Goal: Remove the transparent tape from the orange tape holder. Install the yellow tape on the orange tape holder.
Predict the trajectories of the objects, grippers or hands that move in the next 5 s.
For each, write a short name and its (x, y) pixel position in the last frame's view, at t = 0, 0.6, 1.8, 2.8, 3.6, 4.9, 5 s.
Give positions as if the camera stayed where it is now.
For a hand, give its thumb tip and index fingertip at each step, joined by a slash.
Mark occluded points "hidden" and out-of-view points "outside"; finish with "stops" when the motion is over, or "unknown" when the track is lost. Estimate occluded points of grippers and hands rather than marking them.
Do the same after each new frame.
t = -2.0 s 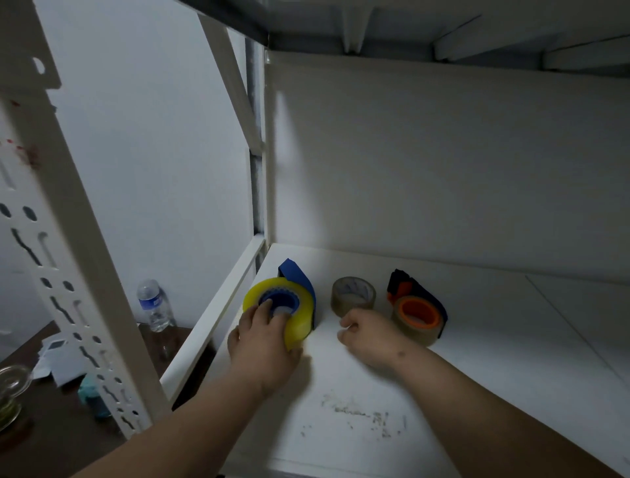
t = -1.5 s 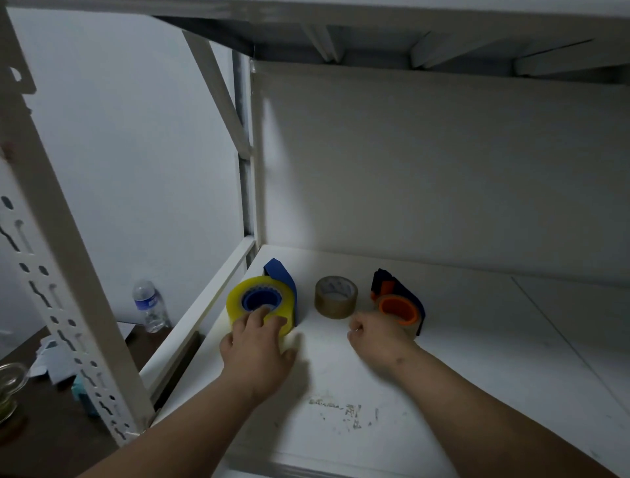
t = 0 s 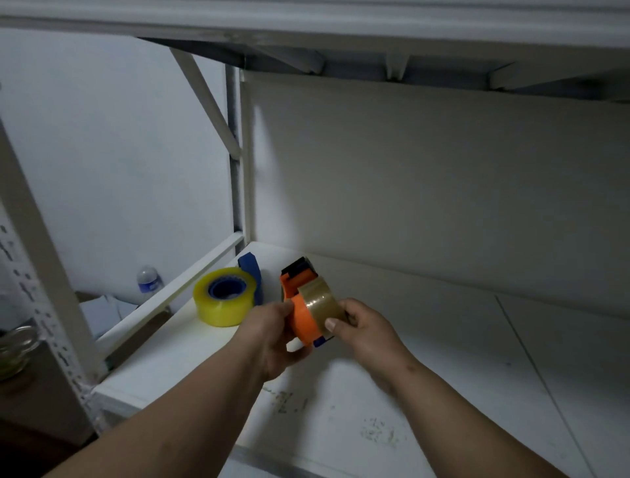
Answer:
orange and navy tape dispenser: (303, 304) (277, 290) (349, 335) outside outside outside outside
thin brownish transparent tape roll: (323, 306) (343, 278) hidden (349, 307) stops
left hand: (293, 305)/(301, 306) (255, 284)/(262, 289) (334, 317)/(342, 330) outside outside outside outside
right hand: (327, 319)/(322, 314) (345, 289)/(340, 266) (381, 332)/(371, 333) outside outside outside outside

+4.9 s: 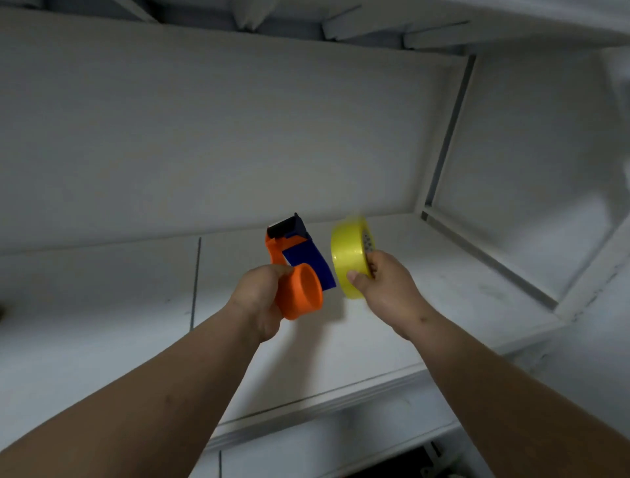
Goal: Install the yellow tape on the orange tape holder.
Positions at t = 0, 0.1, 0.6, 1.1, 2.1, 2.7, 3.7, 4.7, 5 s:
orange and navy tape dispenser: (297, 270) (265, 270) (69, 298) outside outside outside outside outside outside
yellow tape roll: (352, 256) (314, 257) (96, 296) outside outside outside outside outside outside
left hand: (291, 274)/(293, 270) (255, 273)/(260, 269) (56, 307)/(68, 293) outside outside outside outside outside outside
right hand: (350, 268)/(354, 271) (312, 268)/(317, 270) (91, 317)/(109, 298) outside outside outside outside outside outside

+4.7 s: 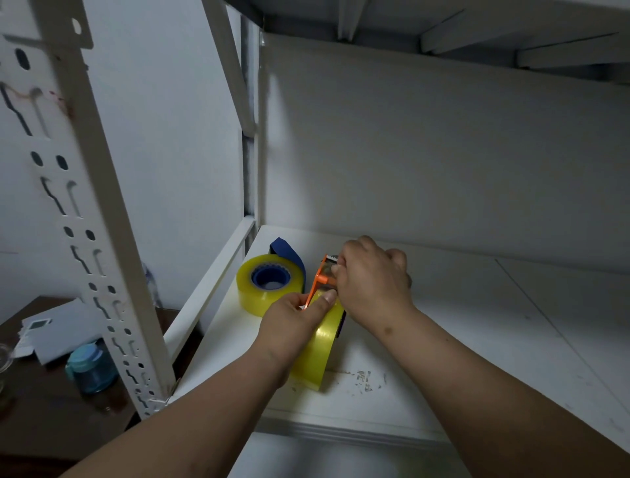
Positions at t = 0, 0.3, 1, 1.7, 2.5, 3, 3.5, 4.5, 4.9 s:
orange and navy tape dispenser: (321, 282) (323, 282) (336, 284) (331, 283) (332, 281) (344, 281) (355, 283) (354, 284) (341, 279)
yellow tape roll: (318, 342) (315, 338) (320, 333) (320, 333) (319, 332) (328, 327) (334, 327) (330, 327) (323, 323)
left hand: (333, 287)/(325, 302) (330, 316)/(326, 307) (336, 291)/(331, 299) (335, 290)/(329, 295) (342, 300)/(332, 299) (346, 281)/(336, 299) (355, 281)/(343, 302) (350, 281)/(343, 299) (334, 297)/(333, 297)
right hand: (338, 266)/(344, 266) (335, 263)/(339, 263) (334, 251)/(341, 251) (340, 271)/(340, 257) (342, 270)/(349, 261) (356, 267)/(356, 262) (367, 272)/(376, 268) (356, 264)/(371, 265) (353, 245)/(369, 249)

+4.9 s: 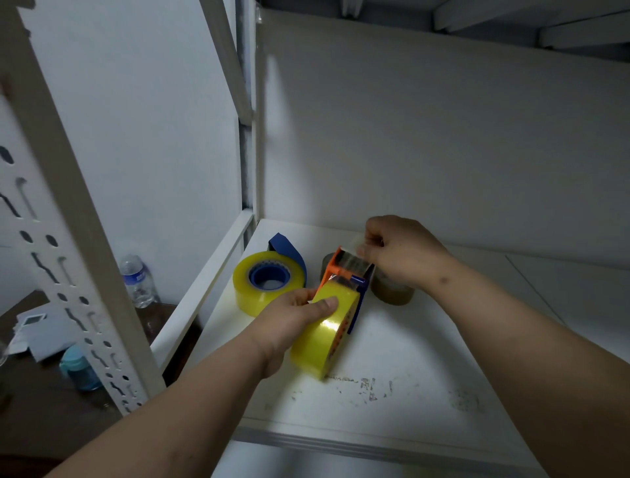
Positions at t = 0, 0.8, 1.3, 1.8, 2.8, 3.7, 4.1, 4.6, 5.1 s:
yellow tape roll: (325, 329) (324, 333) (322, 336) (325, 339) (332, 339) stops
left hand: (337, 302)/(336, 300) (333, 306)/(334, 298) (329, 312)/(330, 303) (327, 284)/(326, 295) (325, 282)/(327, 302) (335, 277)/(326, 301) (319, 280)/(327, 298) (324, 277)/(323, 303) (318, 287)/(327, 309)
right hand: (358, 245)/(376, 249) (364, 216)/(380, 224) (382, 234)/(387, 235) (386, 241)/(384, 233) (383, 232)/(375, 217) (366, 228)/(352, 214) (362, 216)/(350, 209) (351, 209)/(342, 210) (374, 213)/(363, 212)

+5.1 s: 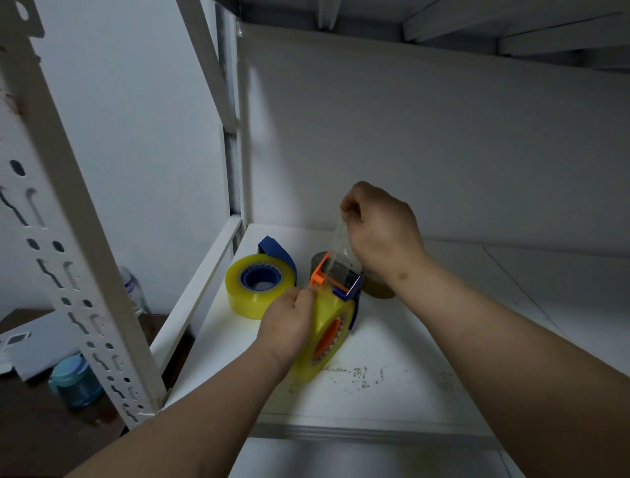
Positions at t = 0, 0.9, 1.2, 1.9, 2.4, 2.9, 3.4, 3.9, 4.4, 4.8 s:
orange and navy tape dispenser: (336, 286) (336, 291) (328, 295) (323, 314) (312, 327) (311, 341) (313, 340) (309, 347) (315, 337) (316, 333)
yellow tape roll: (323, 334) (316, 340) (310, 345) (310, 350) (303, 364) (303, 381) (304, 381) (301, 385) (305, 378) (305, 372)
left hand: (309, 283)/(318, 304) (324, 320)/(323, 308) (304, 329)/(315, 325) (307, 362)/(312, 335) (299, 378)/(314, 342) (300, 397)/(314, 359) (300, 399)/(313, 360) (299, 401)/(314, 359) (300, 395)/(311, 358) (301, 388)/(311, 354)
right hand: (356, 210)/(347, 210) (362, 198)/(357, 196) (355, 225)/(354, 225) (323, 277)/(324, 273) (306, 287)/(305, 284) (309, 329)/(295, 292) (310, 311)/(303, 294) (291, 322)/(289, 285) (301, 284)/(300, 290) (307, 291)/(300, 288)

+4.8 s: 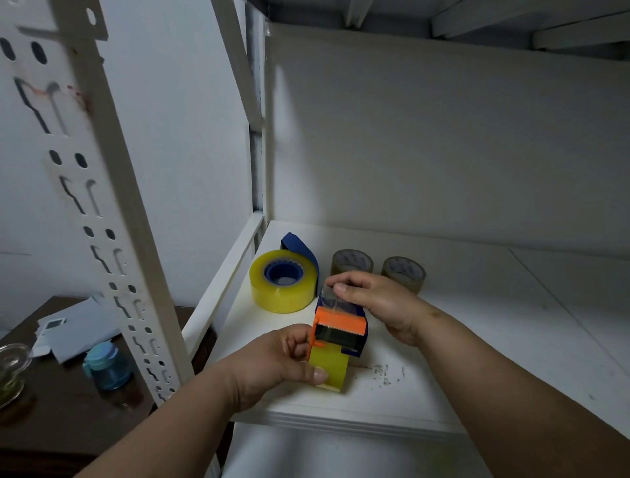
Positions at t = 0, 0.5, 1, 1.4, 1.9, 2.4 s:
orange and navy tape dispenser: (340, 327) (335, 314) (351, 310) (368, 318) (366, 322) (372, 297)
yellow tape roll: (329, 365) (325, 353) (350, 341) (370, 344) (370, 347) (374, 318)
left hand: (325, 380)/(334, 348) (325, 361)/(336, 335) (325, 304)/(349, 310) (350, 301)/(347, 315) (364, 380)/(344, 297) (370, 336)/(363, 297)
right hand: (332, 285)/(324, 283) (343, 277)/(328, 277) (353, 327)/(358, 306) (380, 329)/(394, 319) (375, 326)/(392, 318) (380, 304)/(393, 281)

